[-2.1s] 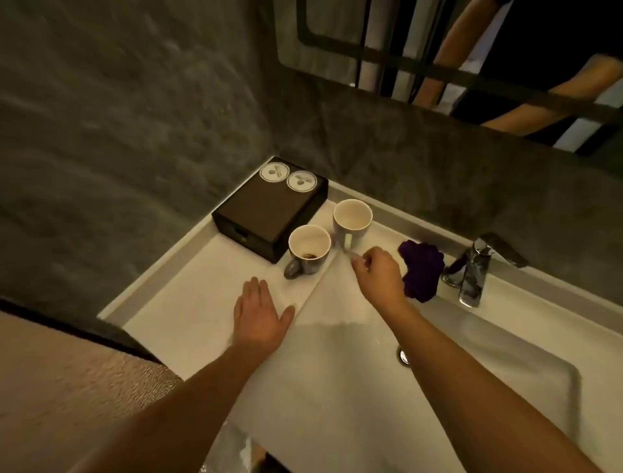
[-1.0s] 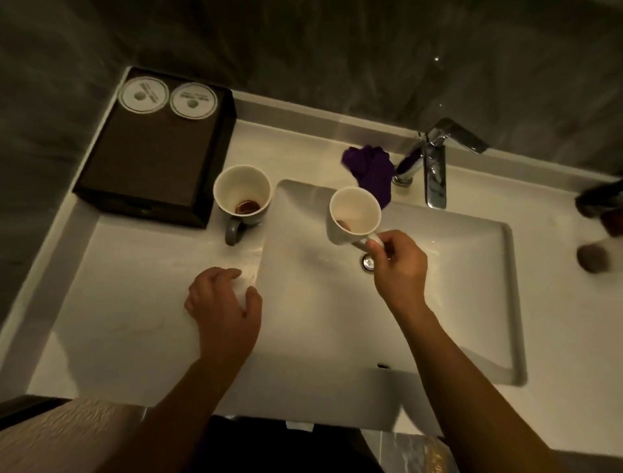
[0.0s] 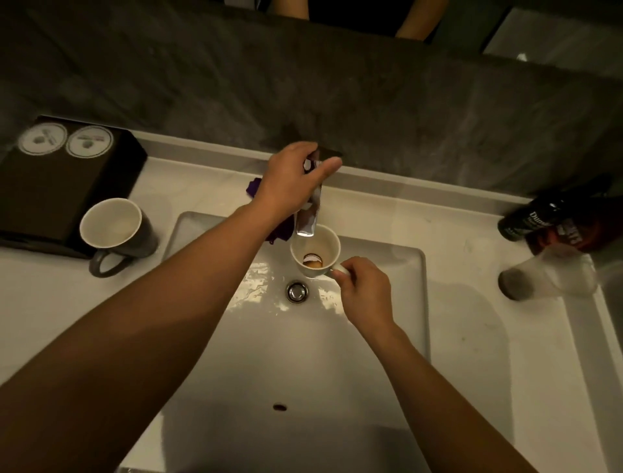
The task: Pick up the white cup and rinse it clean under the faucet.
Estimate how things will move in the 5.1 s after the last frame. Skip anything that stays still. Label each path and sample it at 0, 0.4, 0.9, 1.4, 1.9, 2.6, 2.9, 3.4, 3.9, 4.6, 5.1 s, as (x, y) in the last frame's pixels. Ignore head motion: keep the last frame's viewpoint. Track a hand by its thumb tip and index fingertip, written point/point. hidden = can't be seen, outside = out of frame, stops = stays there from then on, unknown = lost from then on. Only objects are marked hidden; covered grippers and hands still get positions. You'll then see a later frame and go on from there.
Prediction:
white cup: (315, 252) (314, 265) (307, 265) (304, 266) (310, 270) (307, 266) stops
left hand: (337, 159)/(321, 155) (286, 197)/(278, 193) (314, 293)/(303, 247) (312, 295)/(303, 241) (307, 252)/(302, 257) (299, 241)/(300, 236) (299, 237)/(302, 234) (292, 236)/(302, 242) (299, 236)/(307, 245) (306, 238)/(309, 233) (297, 231)/(309, 233)
right hand: (336, 269)/(342, 276) (336, 281)/(343, 290) (333, 279)/(335, 282) (330, 274)/(331, 275) (330, 259)/(318, 260) (331, 245)/(323, 268) (328, 241)/(319, 267) (324, 259)/(309, 271) (332, 247)/(323, 263) (331, 249)/(317, 268) (326, 260)/(311, 272)

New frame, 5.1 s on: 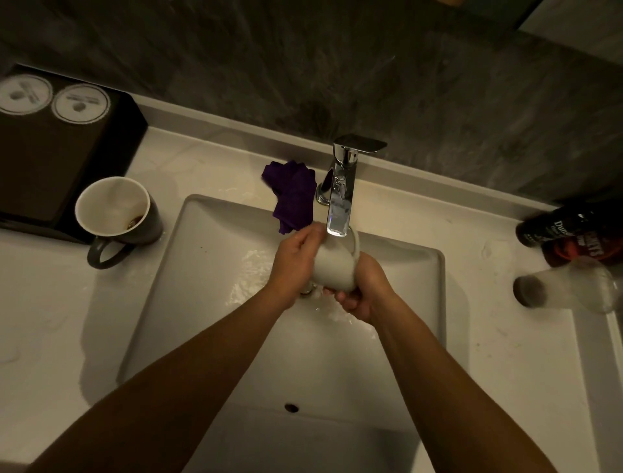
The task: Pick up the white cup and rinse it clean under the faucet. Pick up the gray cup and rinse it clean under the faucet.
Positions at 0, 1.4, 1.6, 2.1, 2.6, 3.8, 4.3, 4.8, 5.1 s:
white cup: (334, 265) (295, 299) (278, 300) (254, 241) (210, 166) (203, 163) stops
gray cup: (118, 214) (118, 214) (118, 214) (118, 214) (118, 214) (121, 210) (192, 254) (316, 269) (321, 273)
left hand: (323, 227)/(337, 231) (299, 252)/(296, 278) (278, 249)/(273, 281) (192, 278)/(191, 279) (135, 284)/(82, 260) (112, 282)/(75, 257) (196, 290)/(167, 223) (318, 301)/(315, 248) (325, 304)/(318, 253)
right hand: (349, 259)/(330, 270) (324, 297)/(321, 309) (309, 300)/(305, 309) (283, 261)/(283, 259) (237, 186)/(241, 188) (124, 249)/(134, 248) (232, 276)/(230, 270) (344, 296)/(341, 294) (351, 297)/(349, 295)

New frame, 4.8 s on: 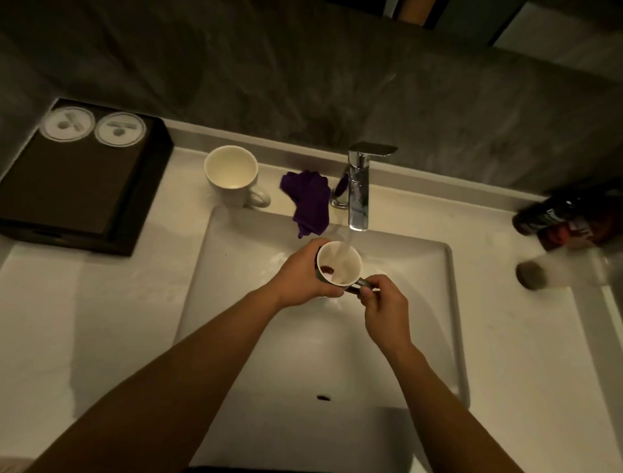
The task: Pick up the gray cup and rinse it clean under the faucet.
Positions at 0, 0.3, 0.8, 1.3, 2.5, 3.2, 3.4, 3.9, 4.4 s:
gray cup: (339, 265) (343, 269) (343, 262) (359, 265) (347, 267) (353, 265) (353, 266) (346, 265) (345, 260)
left hand: (345, 293)/(337, 246) (350, 296)/(339, 250) (355, 284)/(334, 243) (363, 251)/(341, 245) (344, 238)/(347, 236) (344, 232)/(350, 237) (348, 230)/(353, 233) (345, 233)/(345, 243) (342, 226)/(347, 241)
right hand: (365, 289)/(362, 287) (372, 290)/(369, 288) (374, 268)/(368, 264) (375, 252)/(362, 251) (368, 248)/(351, 270) (374, 257)/(360, 263) (371, 258)/(354, 268) (372, 240)/(360, 257) (376, 243)/(360, 253)

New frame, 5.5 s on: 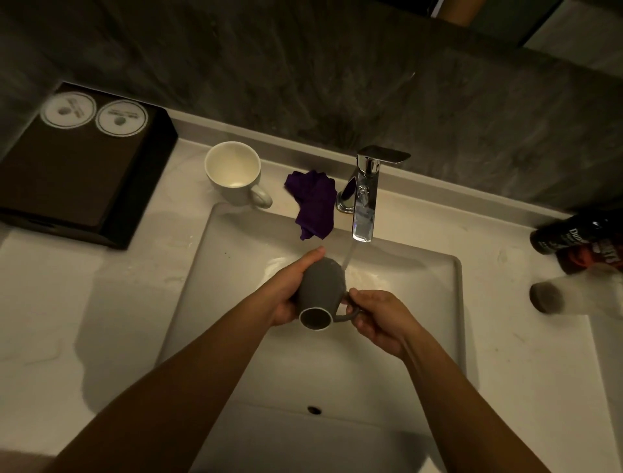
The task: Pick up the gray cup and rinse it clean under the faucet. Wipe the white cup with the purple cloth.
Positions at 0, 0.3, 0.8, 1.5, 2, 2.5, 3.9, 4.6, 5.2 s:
white cup: (235, 173) (235, 173) (235, 173) (235, 173) (235, 173) (235, 173) (238, 171) (247, 167) (230, 246)
gray cup: (321, 293) (297, 298) (256, 263) (157, 223) stops
purple cloth: (312, 202) (312, 202) (312, 202) (312, 202) (312, 202) (312, 202) (307, 189) (293, 189) (274, 233)
left hand: (332, 251)/(327, 274) (310, 253)/(300, 279) (211, 259)/(216, 255) (169, 287)/(125, 261) (168, 285)/(124, 262) (173, 280)/(126, 266) (238, 209)/(229, 154) (249, 198)/(247, 138) (241, 254)/(248, 205)
right hand: (350, 293)/(341, 304) (331, 305)/(322, 311) (292, 282)/(289, 279) (203, 244)/(206, 244) (251, 246)/(263, 227) (371, 200)/(397, 157) (300, 218)/(314, 187) (305, 191)/(307, 169) (263, 261)/(255, 205)

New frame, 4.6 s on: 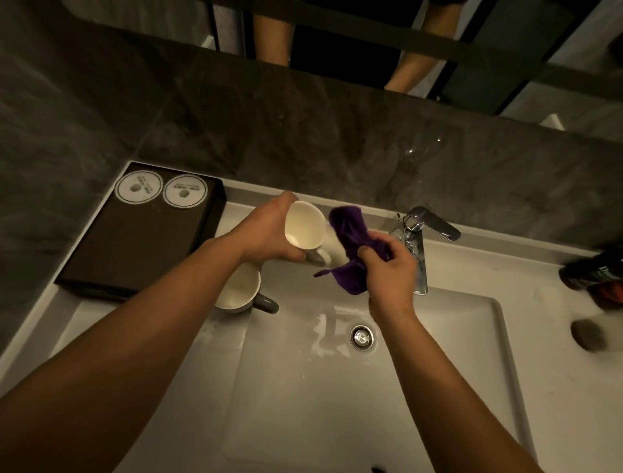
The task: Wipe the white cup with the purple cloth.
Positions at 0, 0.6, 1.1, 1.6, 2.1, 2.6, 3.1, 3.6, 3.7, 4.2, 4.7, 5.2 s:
white cup: (305, 230) (319, 314) (313, 339) (314, 357) (315, 359) (323, 350) (335, 365) (335, 356) (335, 358) (329, 350) (325, 352) (332, 348)
purple cloth: (352, 250) (367, 302) (362, 343) (349, 357) (341, 374) (326, 364) (346, 342) (349, 342) (351, 337) (334, 359) (330, 373) (351, 361)
left hand: (308, 259)/(303, 204) (335, 322)/(326, 273) (326, 319)/(333, 309) (336, 335)/(334, 315) (299, 334)/(307, 344) (286, 309)/(292, 316) (300, 327)/(305, 326) (307, 312)/(310, 310) (310, 325)/(311, 307) (297, 309)/(299, 316) (307, 302)/(317, 322) (299, 298)/(319, 307)
right hand: (363, 251)/(365, 231) (356, 328)/(348, 278) (381, 326)/(351, 313) (345, 357)/(326, 353) (342, 364)/(322, 358) (340, 366)/(322, 342) (361, 350)/(340, 353) (362, 358)/(345, 340) (364, 352)/(348, 332) (345, 370)/(340, 340) (335, 375)/(335, 340) (365, 366)/(353, 335)

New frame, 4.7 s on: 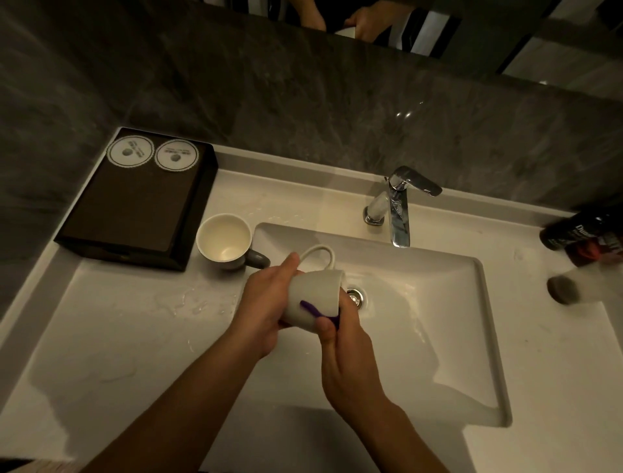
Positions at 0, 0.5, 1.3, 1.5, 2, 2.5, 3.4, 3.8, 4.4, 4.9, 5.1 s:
white cup: (312, 297) (319, 294) (325, 294) (327, 298) (314, 299) (321, 305) (324, 332) (306, 294) (313, 279) (303, 280) (293, 275)
purple cloth: (316, 312) (335, 299) (324, 307) (345, 286) (311, 331) (355, 290) (359, 306) (362, 265) (348, 290) (327, 276) (318, 284)
left hand: (296, 253)/(305, 272) (287, 248)/(307, 258) (300, 249)/(303, 257) (316, 264)/(308, 257) (305, 257)/(311, 274) (336, 315)/(300, 254) (311, 284)/(332, 303) (283, 253)/(321, 274) (300, 258)/(328, 264) (299, 260)/(313, 255) (286, 257)/(316, 255)
right hand: (320, 311)/(321, 283) (346, 300)/(337, 277) (341, 307)/(331, 282) (357, 289)/(341, 277) (320, 322)/(314, 293) (360, 280)/(338, 276) (358, 304)/(347, 300) (357, 286)/(353, 279) (340, 296)/(375, 250) (334, 271)/(333, 237) (318, 287)/(318, 248)

